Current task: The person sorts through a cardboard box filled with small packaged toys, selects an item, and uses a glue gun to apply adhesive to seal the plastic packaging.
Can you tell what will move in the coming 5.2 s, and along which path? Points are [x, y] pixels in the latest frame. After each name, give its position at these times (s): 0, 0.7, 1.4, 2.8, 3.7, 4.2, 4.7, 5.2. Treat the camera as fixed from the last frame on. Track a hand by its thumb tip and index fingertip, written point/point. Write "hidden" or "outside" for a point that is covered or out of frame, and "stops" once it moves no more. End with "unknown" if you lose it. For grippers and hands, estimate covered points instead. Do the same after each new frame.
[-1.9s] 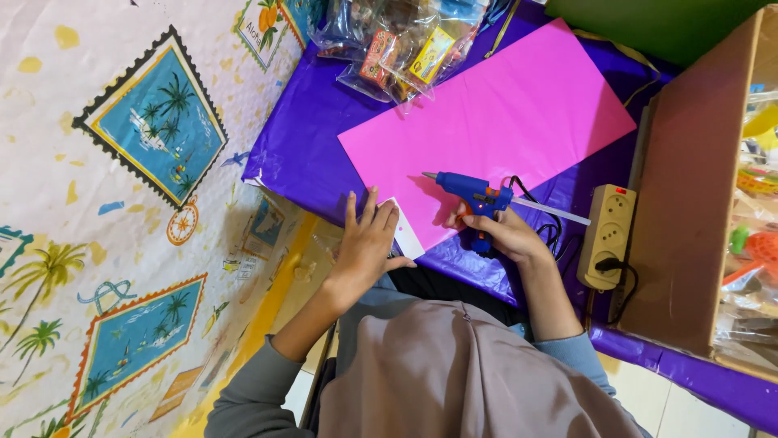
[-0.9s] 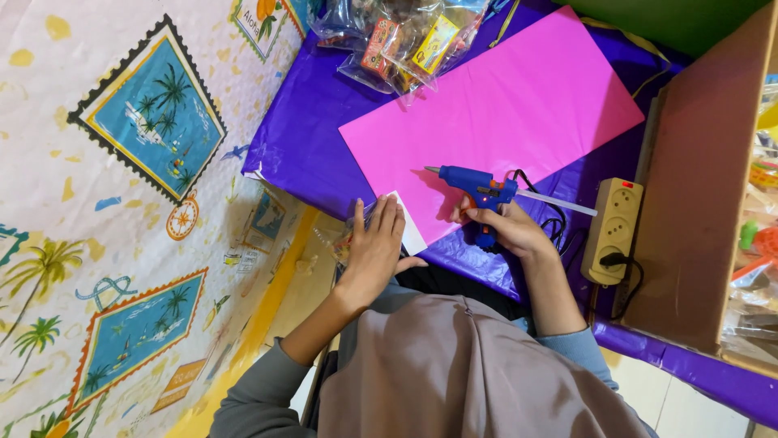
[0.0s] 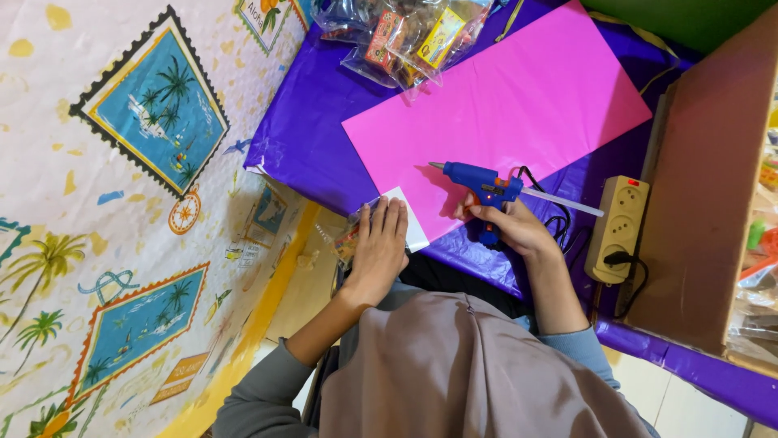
blue hot glue gun: [484, 183] [488, 220] [469, 232] [450, 226] stops
clear toy packet with white header card: [378, 227] [377, 224] [389, 206] stops
left hand: [401, 245]/[404, 204] [403, 242]/[404, 203] [400, 209]/[402, 206] [400, 203]/[398, 201] stops
right hand: [465, 205]/[467, 201] [472, 236]/[471, 246] [462, 251]/[467, 248] [445, 243]/[457, 237] stops

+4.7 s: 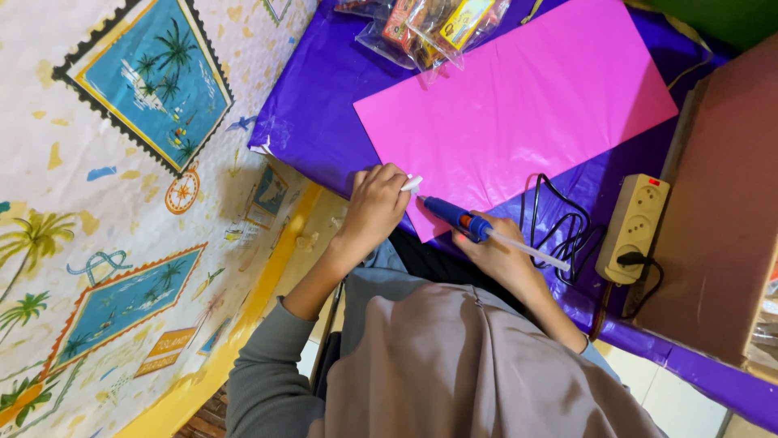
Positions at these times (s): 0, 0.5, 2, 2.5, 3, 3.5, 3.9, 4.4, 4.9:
blue hot glue gun: [458, 219] [458, 220] [460, 222] [458, 212] [445, 186] [519, 206] [520, 202] [509, 205] [507, 200]
clear toy packet with white header card: [397, 191] [397, 192] [397, 191] [398, 191] [398, 189] [402, 191] [388, 212] stops
left hand: [407, 189]/[407, 189] [408, 190]/[408, 188] [407, 191]/[407, 188] [406, 188]/[407, 187] [409, 188]/[407, 189] [413, 197]/[412, 190] [423, 222]/[413, 193] [438, 229]/[415, 194] [437, 233]/[421, 198]
right hand: [454, 236]/[464, 230] [452, 236]/[464, 231] [456, 240]/[467, 238] [455, 234]/[473, 229] [449, 213]/[483, 210] [520, 232]/[525, 228] [506, 224]/[503, 225] [496, 224]/[495, 229] [491, 215]/[488, 219]

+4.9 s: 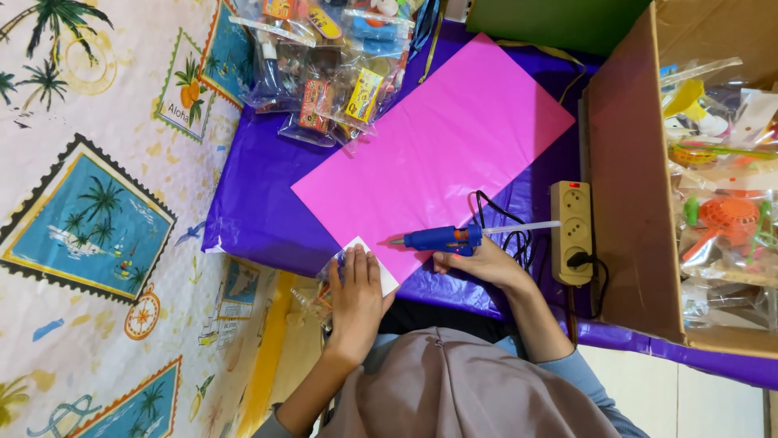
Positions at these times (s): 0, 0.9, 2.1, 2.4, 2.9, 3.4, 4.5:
left hand: [398, 282]/[373, 255] [402, 292]/[370, 254] [395, 299]/[367, 254] stops

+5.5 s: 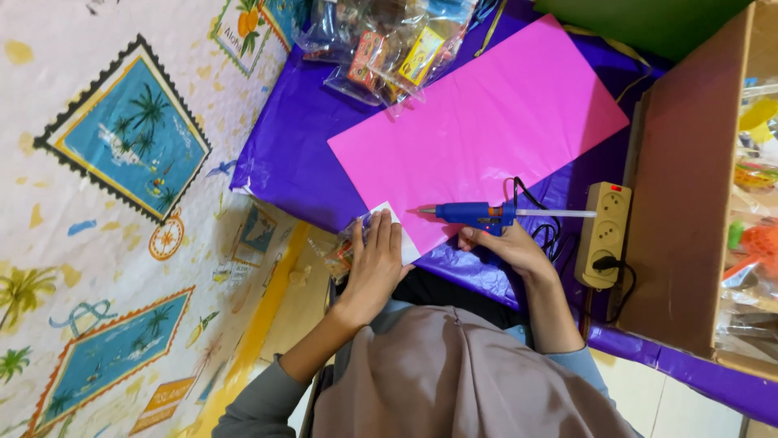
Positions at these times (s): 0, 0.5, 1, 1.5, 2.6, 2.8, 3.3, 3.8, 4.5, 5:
blue hot glue gun: [478, 214] [479, 211] [478, 221] [468, 240] [450, 238] [451, 238] [450, 244] stops
clear toy packet with white header card: [367, 241] [368, 241] [368, 236] [365, 228] stops
left hand: [408, 266]/[397, 224] [409, 264]/[397, 223] [403, 259]/[400, 225] [394, 230]/[394, 221] stops
right hand: [465, 230]/[463, 234] [462, 226]/[462, 227] [464, 238]/[465, 237] [459, 261]/[462, 250] [445, 256]/[455, 250] [447, 257]/[456, 250] [448, 261]/[456, 255] [449, 263]/[458, 257] [450, 265]/[458, 252] [453, 270]/[457, 253]

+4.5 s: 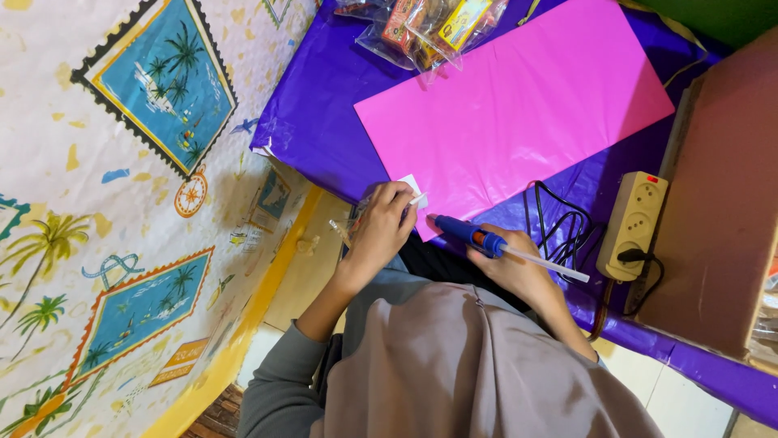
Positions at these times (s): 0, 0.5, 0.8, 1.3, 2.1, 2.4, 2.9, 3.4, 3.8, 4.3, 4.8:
blue hot glue gun: [470, 235] [469, 237] [468, 236] [445, 212] [516, 203] [514, 201] [498, 207] [500, 210] [499, 211] [504, 219] [493, 242]
left hand: [414, 206]/[413, 202] [415, 208]/[413, 205] [414, 207]/[413, 204] [411, 210]/[412, 205] [421, 232]/[417, 210] [422, 245]/[420, 208] [421, 226]/[422, 209] [419, 232]/[423, 213] [418, 223]/[423, 214] [422, 237]/[424, 214] [424, 219]/[422, 215]
right hand: [468, 253]/[477, 241] [471, 259]/[475, 241] [471, 258]/[477, 235] [457, 235]/[476, 219] [508, 224]/[512, 225] [498, 219]/[504, 227] [483, 224]/[491, 236] [484, 226]/[492, 239] [484, 227]/[491, 241] [487, 236]/[492, 243] [480, 260]/[490, 258]

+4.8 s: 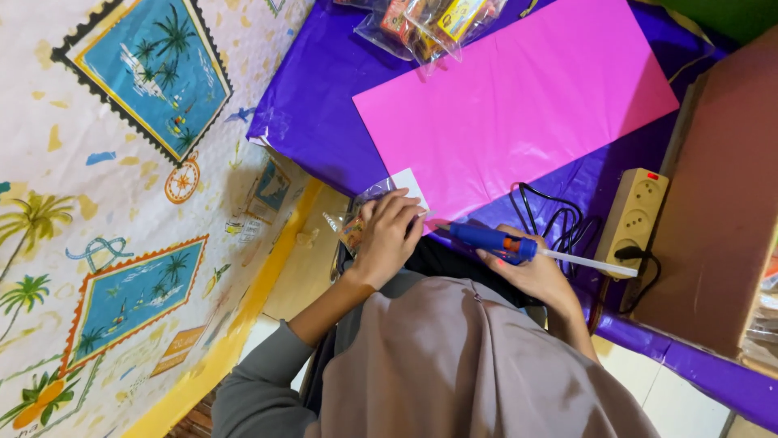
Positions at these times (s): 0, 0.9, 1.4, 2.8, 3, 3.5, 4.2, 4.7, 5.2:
blue hot glue gun: [494, 240] [479, 237] [479, 238] [481, 242] [481, 243] [481, 245] [482, 247] [479, 248] [476, 251]

